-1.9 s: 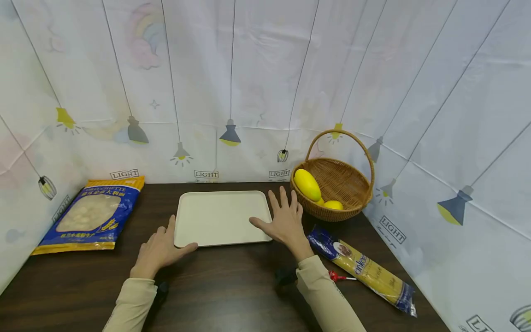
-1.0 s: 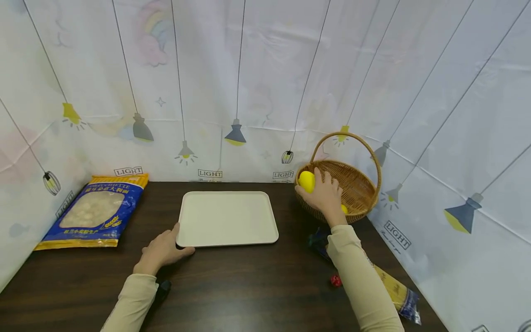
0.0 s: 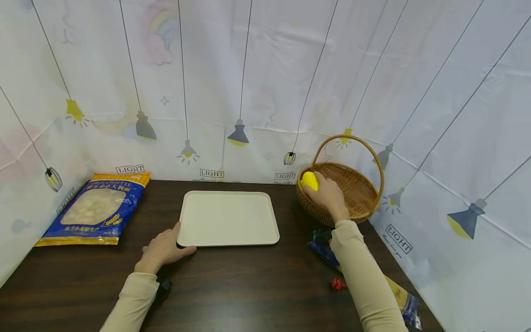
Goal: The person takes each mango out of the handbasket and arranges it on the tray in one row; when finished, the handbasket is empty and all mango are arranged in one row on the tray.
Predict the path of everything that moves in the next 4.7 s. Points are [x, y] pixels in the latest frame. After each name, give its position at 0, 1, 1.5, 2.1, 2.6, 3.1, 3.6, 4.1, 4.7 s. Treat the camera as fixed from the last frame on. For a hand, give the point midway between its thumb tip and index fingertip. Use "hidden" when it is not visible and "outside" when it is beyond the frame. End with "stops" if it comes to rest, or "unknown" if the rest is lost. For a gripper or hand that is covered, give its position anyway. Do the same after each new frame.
large yellow mango: [310, 183] [284, 181] [253, 194] [222, 208] [199, 211] [193, 209] stops
right hand: [317, 178] [291, 177] [262, 189] [230, 199] [208, 199] [203, 197] [214, 192] [245, 184] [282, 177]

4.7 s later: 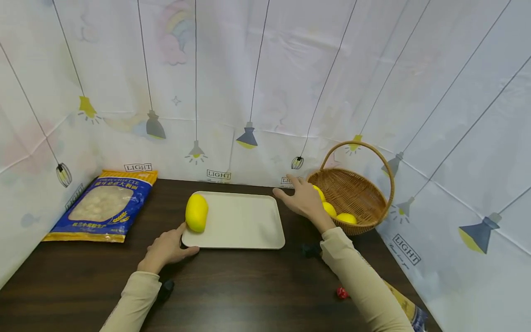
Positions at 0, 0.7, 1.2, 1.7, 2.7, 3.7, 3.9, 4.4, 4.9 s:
yellow mango: [319, 194] [319, 194] [319, 194] [315, 192] [316, 192] [322, 183] [321, 182] [318, 179] [302, 176]
right hand: [290, 181] [323, 183] [324, 187] [322, 188] [321, 189] [329, 181] [328, 180] [326, 177] [309, 175]

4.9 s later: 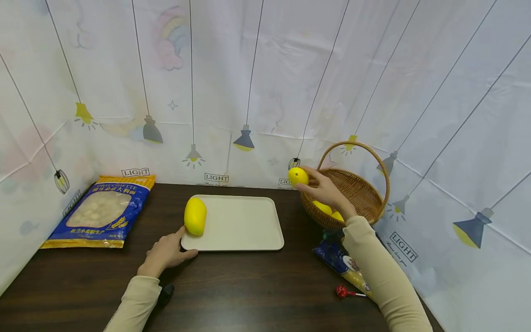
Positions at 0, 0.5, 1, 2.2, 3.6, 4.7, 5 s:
yellow mango: [299, 177] [271, 186] [242, 207] [220, 217] stops
right hand: [306, 176] [278, 184] [250, 204] [227, 214] [224, 219] [243, 210] [258, 202]

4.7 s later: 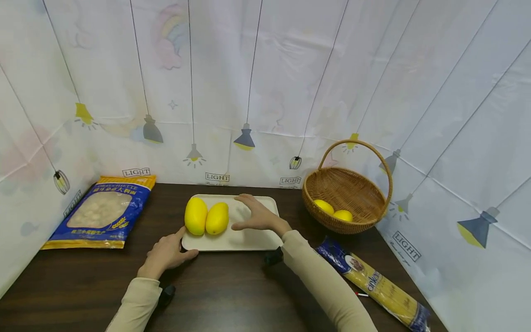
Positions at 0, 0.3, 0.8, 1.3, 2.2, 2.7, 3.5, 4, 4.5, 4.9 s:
yellow mango: [324, 207] [324, 207] [324, 207] [324, 207] [324, 207] [323, 206] [322, 204] [322, 204] [323, 199] [323, 193]
right hand: [244, 210] [259, 201] [293, 189] [319, 187] unknown

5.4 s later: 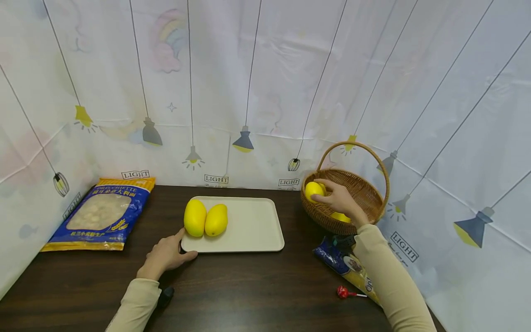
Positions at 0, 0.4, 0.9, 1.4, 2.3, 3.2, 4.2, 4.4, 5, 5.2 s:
yellow mango: [314, 192] [305, 190] [285, 194] [260, 207] [238, 220] stops
right hand: [321, 188] [311, 186] [291, 190] [267, 204] [245, 218] [244, 220] [260, 212] [277, 204] [312, 193] [321, 192]

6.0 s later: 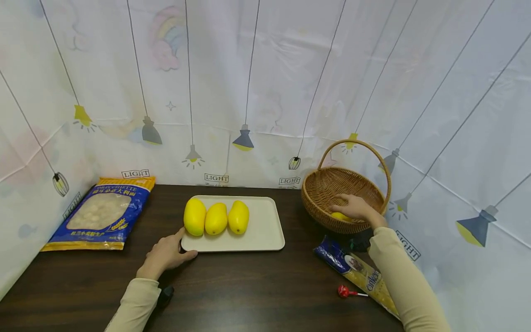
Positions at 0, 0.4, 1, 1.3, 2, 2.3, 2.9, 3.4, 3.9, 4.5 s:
yellow mango: [340, 216] [340, 216] [327, 207] [326, 207] [326, 206] [327, 202] [331, 194] [321, 186] [296, 191] [270, 207]
right hand: [339, 200] [338, 202] [331, 204] [329, 204] [328, 204] [331, 200] [336, 192] [327, 186] [303, 192] [276, 208]

